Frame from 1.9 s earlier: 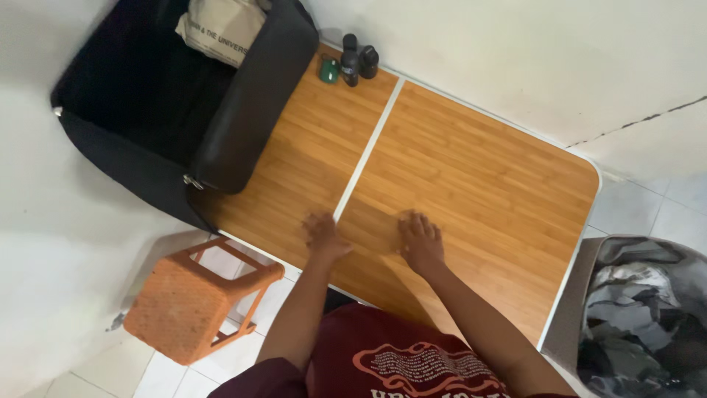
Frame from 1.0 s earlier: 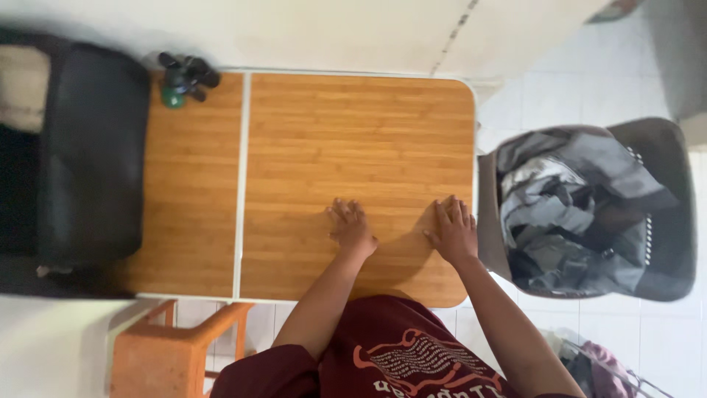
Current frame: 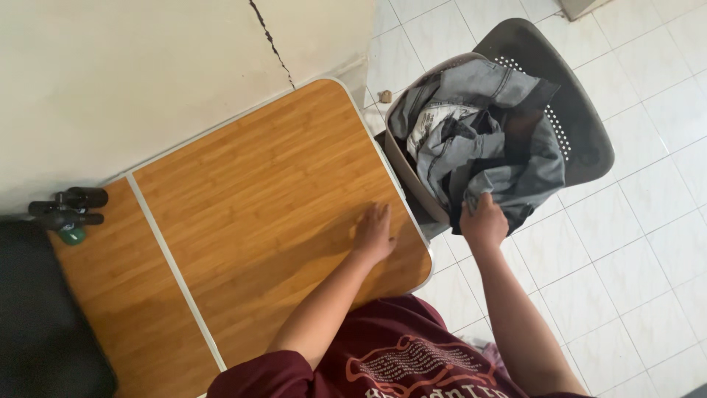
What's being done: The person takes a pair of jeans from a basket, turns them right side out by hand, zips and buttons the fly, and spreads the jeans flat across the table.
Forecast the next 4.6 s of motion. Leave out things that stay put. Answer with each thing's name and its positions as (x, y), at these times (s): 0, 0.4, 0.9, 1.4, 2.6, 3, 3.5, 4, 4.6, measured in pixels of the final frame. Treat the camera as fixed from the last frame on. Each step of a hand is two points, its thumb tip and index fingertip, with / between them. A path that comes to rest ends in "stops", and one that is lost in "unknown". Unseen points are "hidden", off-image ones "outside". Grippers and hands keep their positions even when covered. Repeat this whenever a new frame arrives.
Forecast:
dark gray jeans: (455, 124) (455, 124) (455, 124) (455, 124) (400, 202) (348, 208) (316, 223) (236, 278) (192, 292)
gray and black jacket: (514, 182) (494, 198) (502, 205) stops
left hand: (395, 238)/(388, 201) (442, 256)/(427, 194) (421, 257)/(418, 223) (355, 266)/(349, 223) (342, 218)/(345, 214) (222, 251)/(231, 251) (324, 317)/(306, 294) (224, 353)/(216, 342) (214, 367)/(173, 350)
right hand: (465, 204)/(481, 205) (443, 211)/(456, 221) (445, 199)/(457, 184) (488, 142)/(514, 109) (368, 254)/(366, 242) (405, 252)/(418, 215) (352, 271)/(349, 235) (308, 322)/(300, 318) (282, 328)/(283, 281)

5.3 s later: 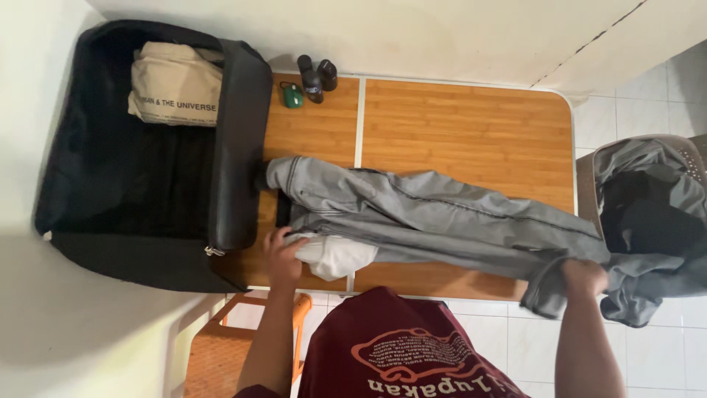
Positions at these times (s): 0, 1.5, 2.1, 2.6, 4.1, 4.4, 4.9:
dark gray jeans: (409, 219) (409, 225) (430, 206) (422, 214) (418, 216) (411, 219) (401, 213)
left hand: (292, 256)/(307, 238) (295, 234)/(300, 239) (326, 225)/(315, 201) (310, 224)/(304, 214) (304, 266)/(309, 258) (307, 252)/(306, 244) (328, 253)/(330, 252)
right hand: (567, 255)/(577, 254) (534, 216)/(533, 213) (495, 221)/(499, 217) (498, 244)/(513, 237) (429, 229)/(424, 227) (444, 218)/(450, 213) (393, 259)/(396, 250)

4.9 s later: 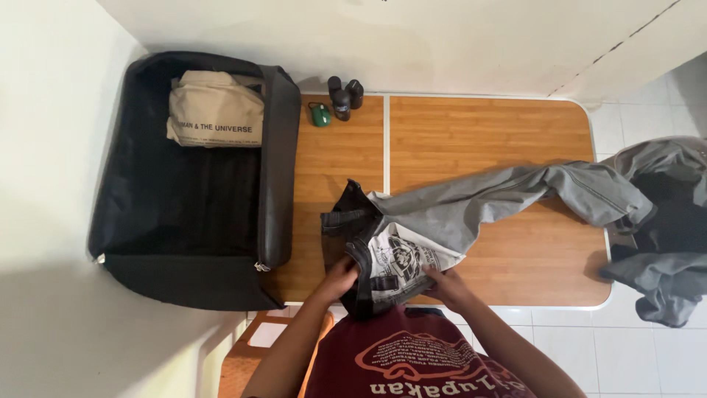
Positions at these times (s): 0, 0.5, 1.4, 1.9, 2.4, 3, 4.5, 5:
dark gray jeans: (431, 221) (429, 218) (457, 234) (444, 243) (445, 238) (446, 247) (432, 248) (437, 245)
left hand: (361, 262)/(361, 262) (392, 251)/(412, 256) (430, 254)/(437, 250) (398, 254)/(395, 251) (382, 248)/(383, 235) (405, 255)/(401, 239) (391, 275)/(389, 257) (398, 266)/(397, 254)
right hand: (427, 266)/(426, 258) (415, 268)/(440, 268) (448, 250)/(432, 252) (488, 212)/(469, 213) (485, 219)/(485, 215) (411, 257)/(411, 250) (410, 266)/(412, 258) (458, 232)/(457, 222)

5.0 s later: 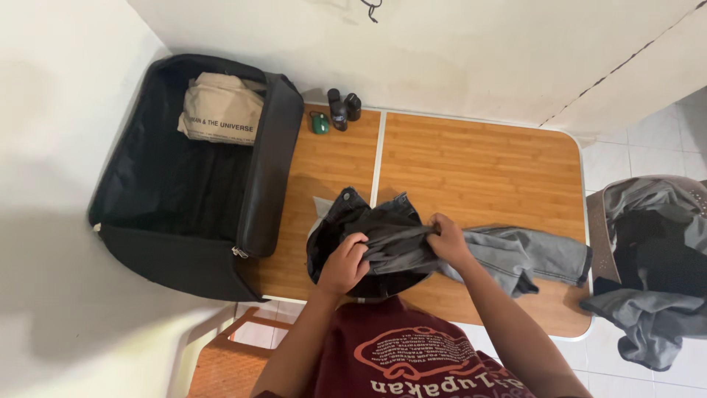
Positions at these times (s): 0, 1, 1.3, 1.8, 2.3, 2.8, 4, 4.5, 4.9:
dark gray jeans: (409, 245) (401, 244) (398, 245) (379, 234) (373, 236) (379, 237) (392, 232) stops
left hand: (366, 260)/(366, 249) (362, 270)/(360, 252) (363, 267)/(362, 263) (343, 267)/(339, 263) (338, 275)/(333, 233) (337, 261)/(340, 240) (360, 250)/(358, 241) (352, 233)/(348, 237) (346, 236)/(337, 233)
right hand: (433, 236)/(432, 227) (379, 279)/(365, 239) (371, 269)/(376, 249) (359, 261)/(377, 222) (358, 269)/(357, 261) (356, 276)/(363, 250) (373, 257)/(383, 239) (384, 253)/(385, 248) (393, 266)/(399, 248)

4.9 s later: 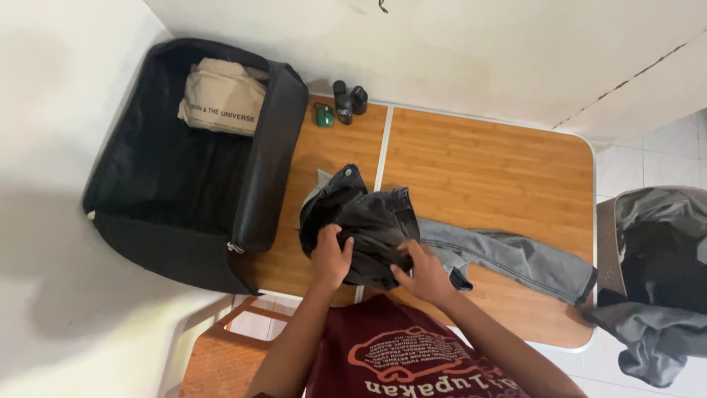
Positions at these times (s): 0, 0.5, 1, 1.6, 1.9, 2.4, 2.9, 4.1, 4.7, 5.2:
left hand: (350, 234)/(340, 230) (374, 262)/(382, 248) (380, 262)/(383, 249) (375, 242)/(372, 239) (361, 224)/(366, 231) (386, 244)/(377, 234) (371, 272)/(369, 236) (378, 234)/(379, 234) (378, 258)/(366, 221) (354, 211)/(363, 219)
right hand: (395, 268)/(403, 250) (383, 269)/(388, 260) (384, 271)/(392, 252) (408, 248)/(403, 259) (423, 257)/(419, 260) (391, 252)/(396, 232) (398, 225)/(394, 237) (390, 256)/(391, 242) (406, 249)/(406, 235) (415, 249)/(416, 239)

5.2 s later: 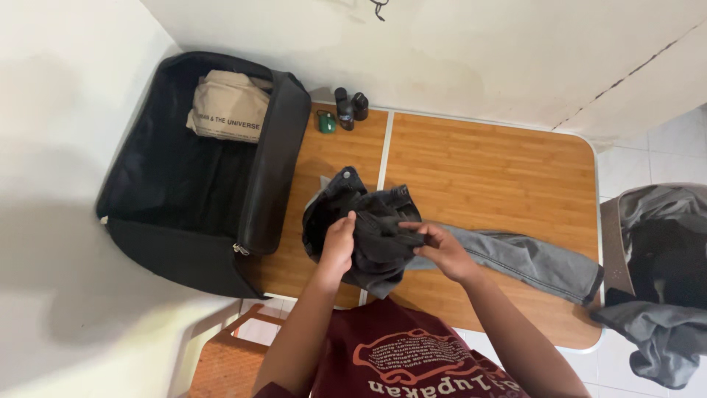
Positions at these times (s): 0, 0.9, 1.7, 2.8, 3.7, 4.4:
left hand: (354, 214)/(364, 223) (363, 219)/(373, 227) (385, 236)/(395, 229) (380, 229)/(388, 224) (360, 264)/(353, 228) (384, 211)/(375, 217)
right hand: (415, 250)/(415, 241) (393, 253)/(396, 249) (406, 256)/(395, 245) (392, 249)/(401, 242) (430, 198)/(420, 204) (382, 258)/(391, 243)

